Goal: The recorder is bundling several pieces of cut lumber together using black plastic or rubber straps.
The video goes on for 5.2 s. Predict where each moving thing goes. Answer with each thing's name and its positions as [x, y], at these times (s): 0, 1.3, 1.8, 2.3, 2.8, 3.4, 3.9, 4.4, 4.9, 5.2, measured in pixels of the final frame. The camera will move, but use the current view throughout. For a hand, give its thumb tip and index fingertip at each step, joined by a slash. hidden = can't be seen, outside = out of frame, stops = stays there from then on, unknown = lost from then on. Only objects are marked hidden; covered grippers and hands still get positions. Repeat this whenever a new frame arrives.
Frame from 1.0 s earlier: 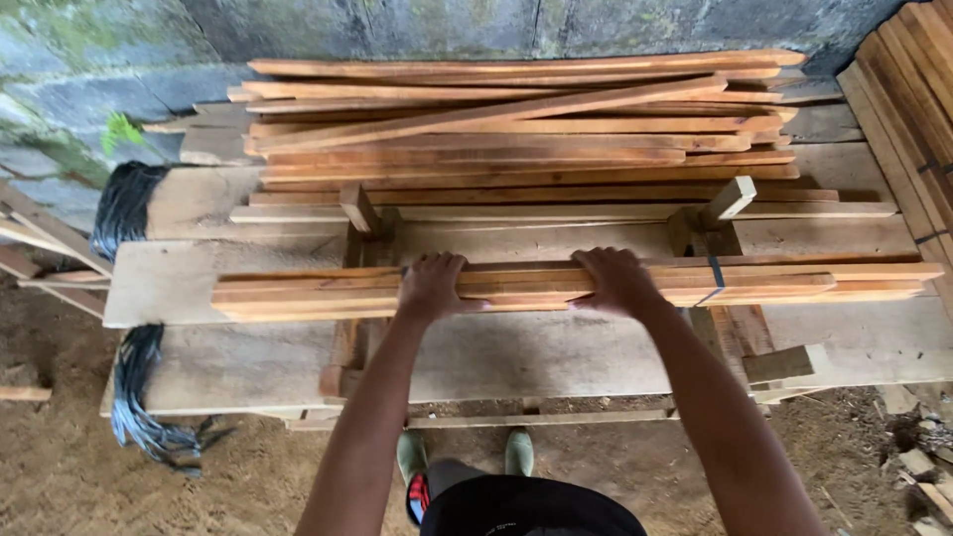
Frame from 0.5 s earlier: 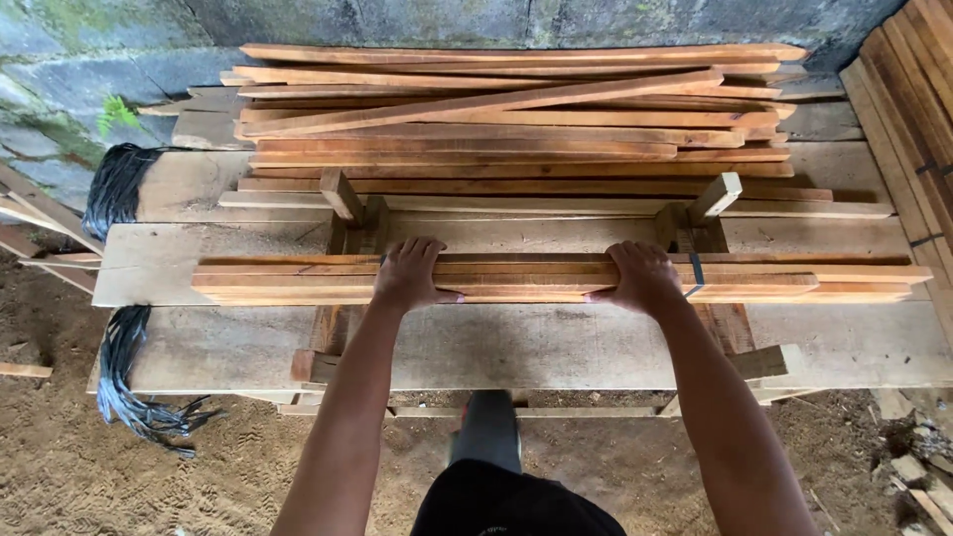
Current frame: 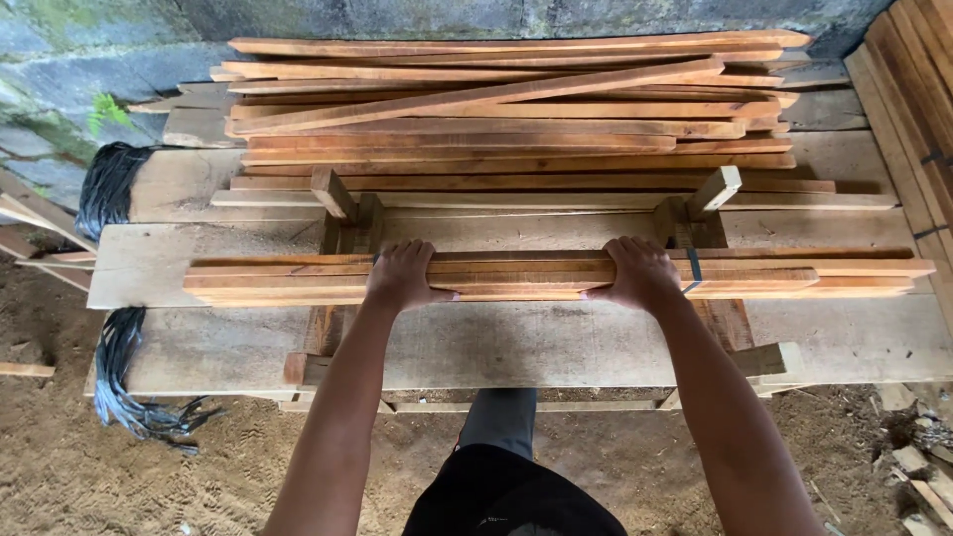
left hand: [454, 298]/[429, 257] [450, 296]/[430, 259] [453, 272]/[434, 244] [504, 292]/[505, 255] [430, 281]/[421, 251] [421, 314]/[432, 260] [407, 298]/[432, 254] [403, 305]/[423, 256] [420, 292]/[428, 233] [434, 285]/[429, 232]
right hand: [590, 298]/[609, 255] [594, 295]/[608, 244] [572, 268]/[589, 236] [525, 288]/[527, 244] [593, 278]/[612, 238] [600, 314]/[611, 258] [617, 298]/[610, 250] [628, 300]/[607, 255] [602, 281]/[613, 229] [601, 280]/[618, 233]

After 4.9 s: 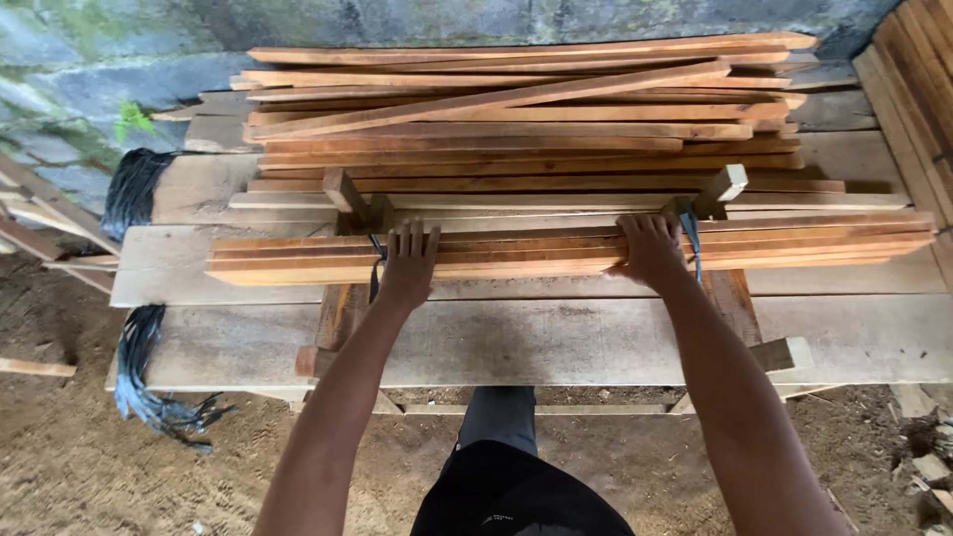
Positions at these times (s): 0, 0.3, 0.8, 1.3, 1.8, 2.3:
left hand: [428, 286]/[435, 227] [441, 279]/[436, 226] [443, 279]/[433, 232] [518, 280]/[517, 237] [475, 278]/[471, 233] [460, 281]/[439, 239]
right hand: [608, 275]/[618, 223] [606, 273]/[623, 227] [604, 278]/[620, 233] [540, 288]/[550, 240] [565, 277]/[559, 228] [609, 277]/[622, 228]

